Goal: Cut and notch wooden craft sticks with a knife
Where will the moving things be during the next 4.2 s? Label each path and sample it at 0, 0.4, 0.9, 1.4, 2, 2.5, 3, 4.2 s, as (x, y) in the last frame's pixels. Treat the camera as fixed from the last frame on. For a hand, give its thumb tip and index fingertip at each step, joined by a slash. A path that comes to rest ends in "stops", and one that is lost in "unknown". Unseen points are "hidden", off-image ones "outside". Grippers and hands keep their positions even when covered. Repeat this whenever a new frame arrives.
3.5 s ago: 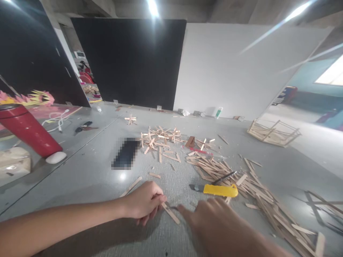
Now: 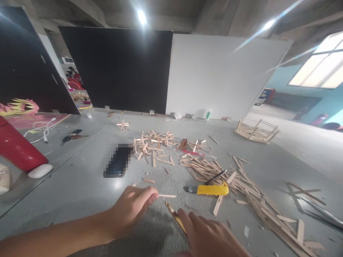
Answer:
wooden craft stick: (164, 196) (164, 204) (161, 173) (160, 175) (165, 182) (157, 177) (168, 196) (169, 209)
slim gold craft knife: (177, 219) (177, 207) (176, 192) (176, 193) (180, 190) (165, 201) (186, 200) (184, 185)
left hand: (153, 192)/(152, 205) (159, 189)/(150, 210) (160, 191)/(165, 195) (155, 187)/(152, 200) (158, 193)/(151, 205) (158, 189)/(152, 203) (157, 188)/(158, 192) (154, 200)/(156, 209)
right hand: (185, 231)/(176, 210) (192, 228)/(174, 210) (177, 199)/(169, 181) (177, 196)/(166, 185) (187, 194)/(173, 186) (172, 220)/(160, 191) (191, 203)/(176, 201) (189, 187)/(181, 185)

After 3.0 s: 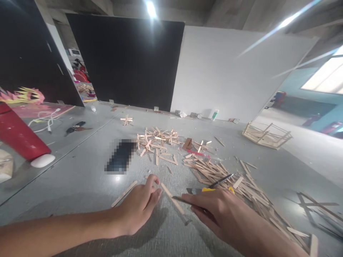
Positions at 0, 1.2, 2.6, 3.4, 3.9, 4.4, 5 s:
wooden craft stick: (171, 198) (172, 210) (168, 212) (168, 213) (165, 211) (168, 212) (164, 210)
slim gold craft knife: (191, 204) (189, 187) (178, 211) (174, 211) hidden hidden hidden
left hand: (160, 189)/(161, 192) (156, 200)/(158, 210) (164, 208)/(155, 217) (165, 207)/(154, 216) (162, 207)/(153, 214) stops
right hand: (196, 207)/(180, 204) (194, 190)/(185, 187) (190, 213)/(175, 208) (188, 214)/(175, 210) (198, 225)/(173, 209) (188, 221)/(173, 216) (187, 228)/(172, 215)

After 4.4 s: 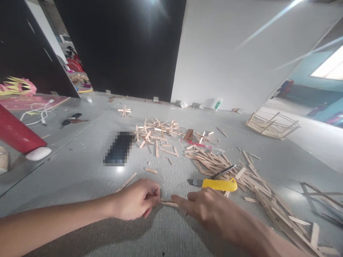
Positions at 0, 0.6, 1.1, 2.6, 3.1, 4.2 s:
wooden craft stick: (168, 203) (165, 201) (167, 203) (167, 175) (171, 181) (175, 195)
slim gold craft knife: hidden hidden hidden (177, 193) (177, 200) (189, 199)
left hand: (162, 197)/(153, 206) (161, 198)/(154, 205) (163, 199)/(154, 206) (158, 179)/(156, 195) (157, 193)/(161, 204) (169, 205)/(158, 230)
right hand: (189, 211)/(174, 207) (188, 218)/(173, 206) (194, 207)/(178, 203) (187, 201)/(176, 199) (174, 211)/(183, 221) (189, 208)/(196, 215)

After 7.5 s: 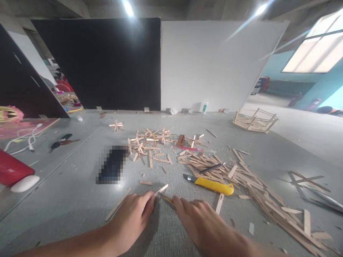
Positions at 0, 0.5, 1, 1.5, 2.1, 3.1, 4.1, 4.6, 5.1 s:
wooden craft stick: (161, 190) (159, 185) (169, 191) (198, 184) (199, 192) (196, 199) (208, 210) (203, 218) (205, 198)
slim gold craft knife: (173, 199) (172, 194) (183, 194) (213, 192) (210, 201) (214, 202) (220, 209) (215, 222) (218, 210)
left hand: (155, 196)/(155, 211) (153, 191)/(154, 204) (163, 198)/(167, 204) (190, 194)/(187, 170) (189, 199)/(190, 176) (191, 202)/(195, 180) (204, 218)/(190, 174) (223, 243)/(211, 237) (211, 210)/(202, 220)

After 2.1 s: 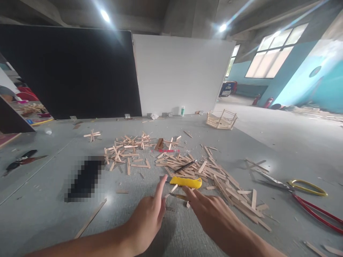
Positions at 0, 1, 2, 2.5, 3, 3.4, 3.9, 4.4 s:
wooden craft stick: (171, 191) (168, 197) (176, 205) (171, 213) (174, 195) (171, 204) (166, 201) (163, 198)
slim gold craft knife: (181, 197) (182, 197) (187, 202) (182, 215) (185, 204) (181, 209) (180, 209) (191, 182)
left hand: (162, 199)/(164, 177) (163, 201)/(168, 180) (172, 213)/(161, 175) (184, 231)/(177, 230) (176, 205)/(173, 216) (179, 217)/(176, 200) (177, 211)/(169, 204) (174, 202)/(166, 202)
right hand: (199, 204)/(183, 195) (195, 203)/(183, 195) (194, 204)/(186, 205) (188, 217)/(181, 212) (191, 211)/(181, 200) (197, 213)/(182, 201) (190, 215)/(179, 203) (209, 191)/(195, 182)

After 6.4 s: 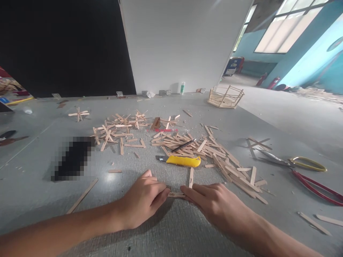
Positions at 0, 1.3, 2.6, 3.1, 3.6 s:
wooden craft stick: (175, 195) (176, 191) (176, 191) (176, 188) (175, 187)
slim gold craft knife: (184, 198) (188, 192) (184, 194) (180, 192) (179, 190)
right hand: (190, 197)/(185, 195) (196, 194)/(194, 199) (199, 193)/(192, 195) (199, 193)/(188, 189) (195, 197)/(185, 185)

